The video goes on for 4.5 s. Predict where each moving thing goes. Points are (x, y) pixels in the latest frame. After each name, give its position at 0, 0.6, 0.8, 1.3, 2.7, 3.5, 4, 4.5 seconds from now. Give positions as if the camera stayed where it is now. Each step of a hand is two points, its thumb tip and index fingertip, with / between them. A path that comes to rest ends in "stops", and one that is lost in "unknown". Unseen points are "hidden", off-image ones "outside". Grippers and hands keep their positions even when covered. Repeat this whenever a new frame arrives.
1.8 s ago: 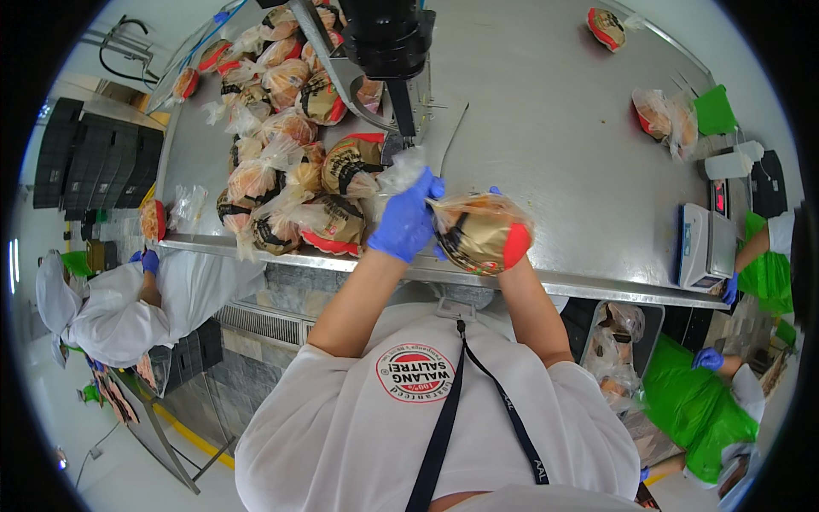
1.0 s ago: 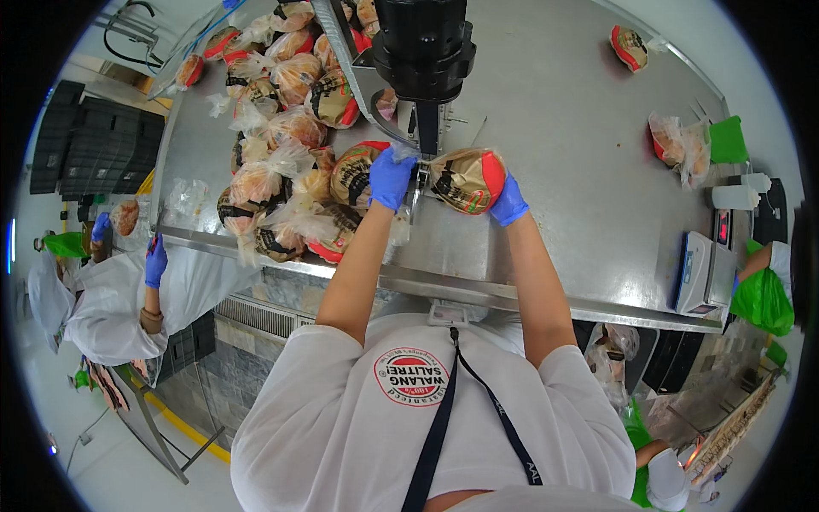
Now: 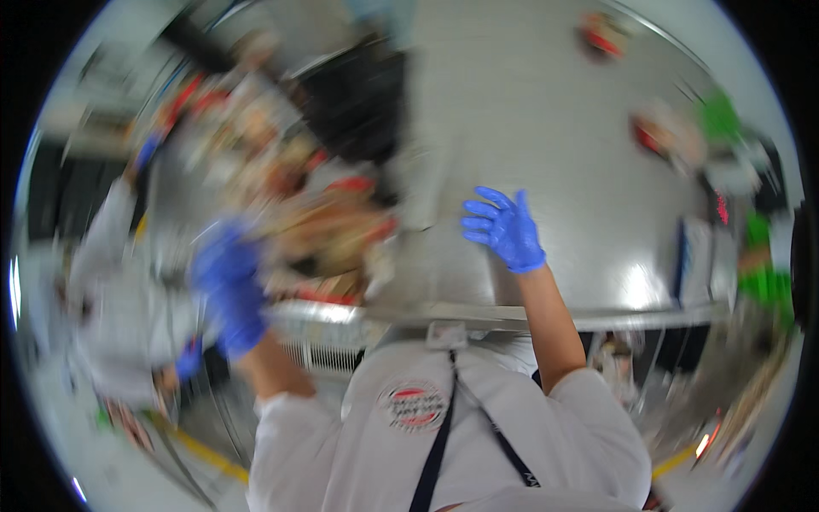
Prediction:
bagged ham with gold and red label: (686, 138) (686, 138) (686, 138) (679, 135) (542, 284) (539, 261) (515, 267) (499, 276)
left hand: (230, 230)/(233, 214) (185, 254)/(184, 256) (196, 263)/(190, 265) (189, 298)/(175, 299) (540, 248)/(541, 230) (511, 279)/(518, 248) (486, 230)/(492, 216) (474, 239)/(484, 230)
right hand: (513, 193)/(481, 194) (662, 136)/(669, 111) (668, 148)/(676, 129) (656, 144)/(656, 139) (578, 241)/(568, 228) (474, 246)/(479, 234) (524, 243)/(518, 237) (501, 261)/(500, 255)

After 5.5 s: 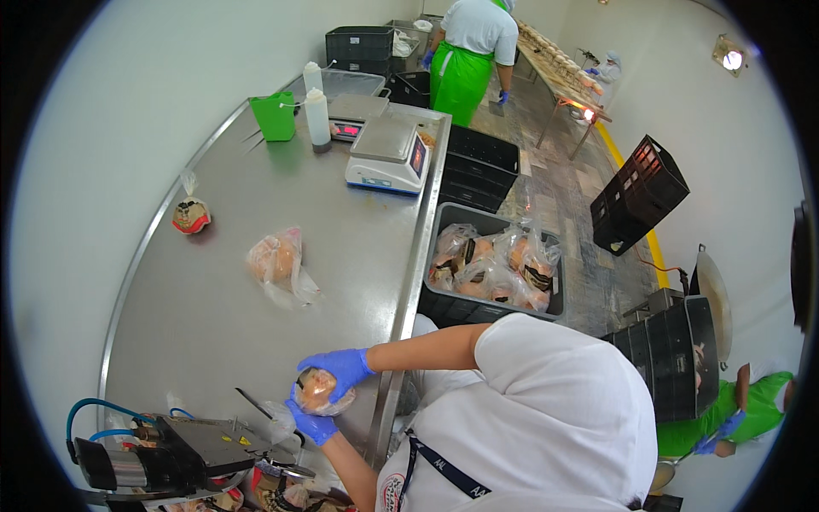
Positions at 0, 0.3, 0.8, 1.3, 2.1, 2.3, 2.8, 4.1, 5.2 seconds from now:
bagged ham with gold and red label: (321, 389) (302, 390) (286, 374) (284, 371) (314, 432) (299, 434) (294, 423) outside outside
bagged ham with gold and red label: (275, 260) (275, 260) (275, 260) (275, 260) (275, 260) (275, 260) (275, 260) (275, 260) (306, 370)
left hand: (285, 400)/(295, 381) (263, 395)/(265, 388) (233, 393)/(234, 382) (235, 396)/(235, 388) (262, 461)/(270, 461) (266, 470)/(269, 468) (268, 456)/(268, 455) outside (288, 385)/(290, 376)
right hand: (330, 398)/(300, 367) (299, 359)/(294, 377) (313, 380)/(293, 367) (308, 366)/(286, 353) (300, 402)/(294, 419) (283, 409)/(277, 420) (277, 404)/(275, 411) (310, 301)/(325, 276) (309, 382)/(281, 370)

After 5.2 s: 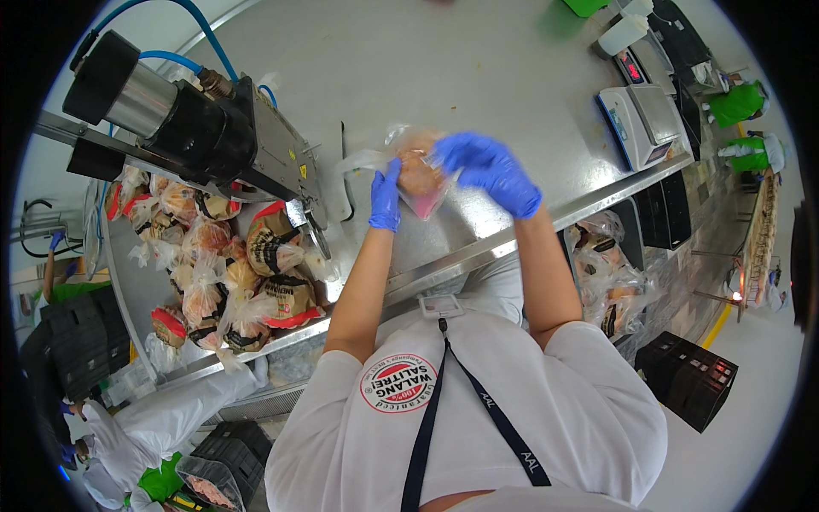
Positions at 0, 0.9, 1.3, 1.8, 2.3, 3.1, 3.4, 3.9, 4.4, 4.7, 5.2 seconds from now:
bagged ham with gold and red label: (420, 169) (437, 179) (441, 186) (443, 184) (428, 189) (414, 192) (420, 192) (411, 200) (414, 184) (417, 194) (430, 199)
left hand: (395, 164)/(401, 159) (415, 160)/(409, 134) (391, 145)/(410, 145) (456, 198)/(448, 158) (437, 187)/(440, 171) (396, 189)/(395, 177) (400, 178)/(399, 167) (386, 183)/(391, 175) (387, 140)/(404, 147) (427, 175)/(424, 164) (414, 189)/(416, 179)
right hand: (450, 191)/(433, 153) (473, 133)/(460, 131) (473, 165)/(455, 132) (444, 178)/(439, 157) (425, 193)/(426, 169) (416, 194)/(417, 180) (421, 162)/(412, 160) (407, 170)/(400, 163) (406, 172)/(410, 151) (401, 172)/(392, 161) (440, 172)/(429, 162)

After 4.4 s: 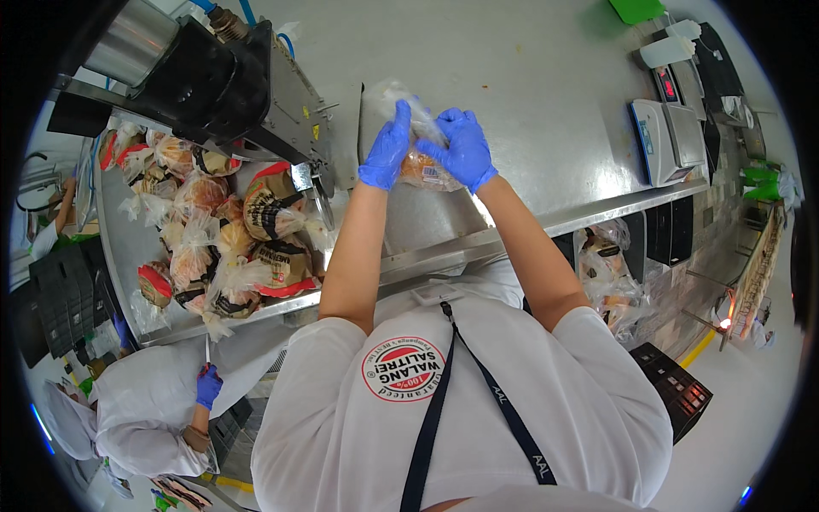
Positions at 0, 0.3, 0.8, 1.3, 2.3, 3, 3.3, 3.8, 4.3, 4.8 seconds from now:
bagged ham with gold and red label: (427, 159) (431, 171) (444, 175) (428, 170) (452, 152) (383, 217) (360, 185) (360, 171) (359, 184) (363, 179)
left hand: (410, 111)/(426, 120) (447, 154)/(444, 141) (430, 166)/(434, 155) (396, 150)/(411, 140) (358, 123)/(367, 148) (321, 173)/(330, 177) (303, 165)/(304, 158) (309, 155)/(305, 151) (312, 158)/(307, 155) (293, 169)/(308, 177)
right hand: (425, 147)/(432, 126) (421, 147)/(412, 135) (462, 153)/(451, 141) (443, 157)/(441, 130) (457, 184)/(486, 111) (416, 182)/(383, 175) (392, 155)/(368, 159) (391, 144)/(367, 152) (387, 167)/(360, 172) (392, 143)/(365, 150)

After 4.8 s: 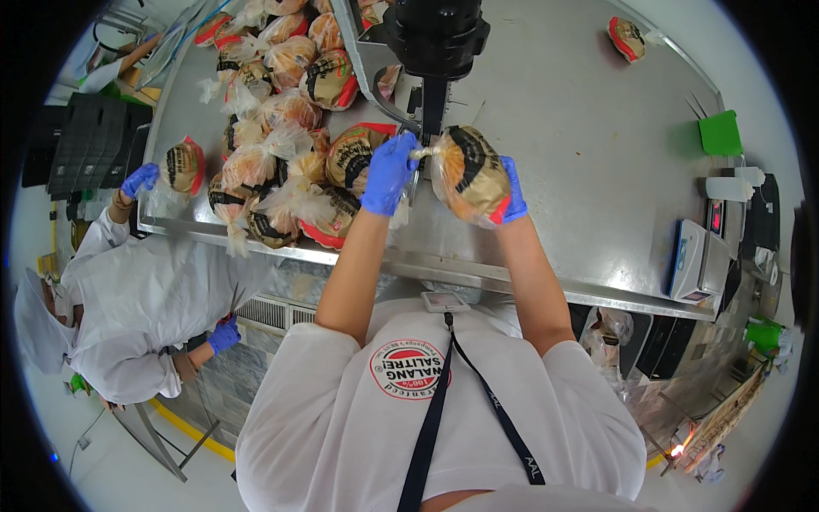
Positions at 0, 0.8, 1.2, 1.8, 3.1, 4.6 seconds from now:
bagged ham with gold and red label: (471, 175) (260, 173) (298, 225) (417, 363) hidden hidden
bagged ham with gold and red label: hidden (597, 350) (582, 343) (658, 338) (547, 213) (508, 233)
left hand: (404, 135)/(414, 149) (333, 117)/(336, 120) (295, 105)/(292, 96) (605, 332)/(632, 291) (589, 229)/(584, 209) (518, 204)/(513, 193)
right hand: (496, 159)/(471, 153) (612, 333)/(618, 341) (584, 350)/(584, 365) (663, 354)/(666, 361) (553, 208)/(568, 184) (519, 212)/(518, 195)

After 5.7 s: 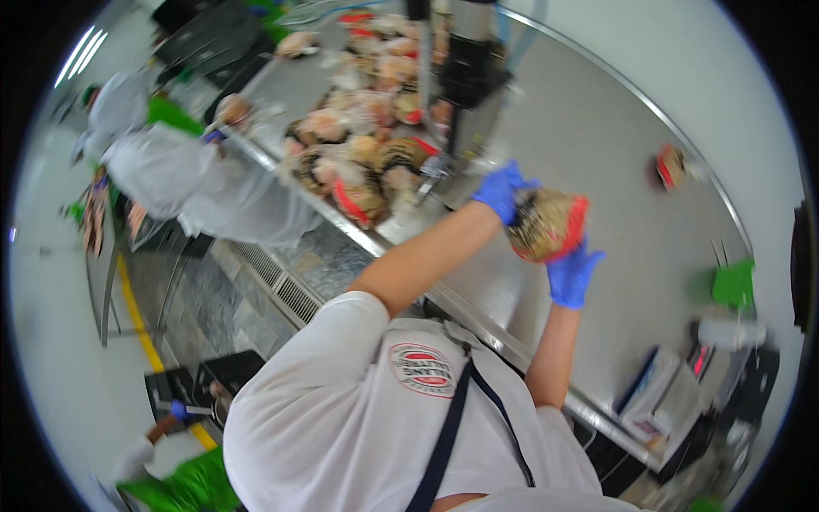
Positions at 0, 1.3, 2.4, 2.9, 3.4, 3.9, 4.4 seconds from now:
bagged ham with gold and red label: (546, 225) (482, 241) (480, 201) (454, 202) (298, 123) hidden hidden
bagged ham with gold and red label: hidden hidden hidden hidden (550, 413) (533, 404) (548, 425)
left hand: (529, 174)/(524, 178) (460, 182)/(463, 191) (452, 172)/(454, 170) (410, 154)/(419, 149) (301, 107)/(297, 99) (397, 140)/(395, 121) (505, 270)/(518, 256)
right hand: (584, 240)/(570, 216) (500, 239)/(483, 221) (504, 207)/(486, 192) (496, 204)/(474, 190) (567, 374)/(570, 377) (519, 390)/(519, 391) (543, 429)/(540, 433)

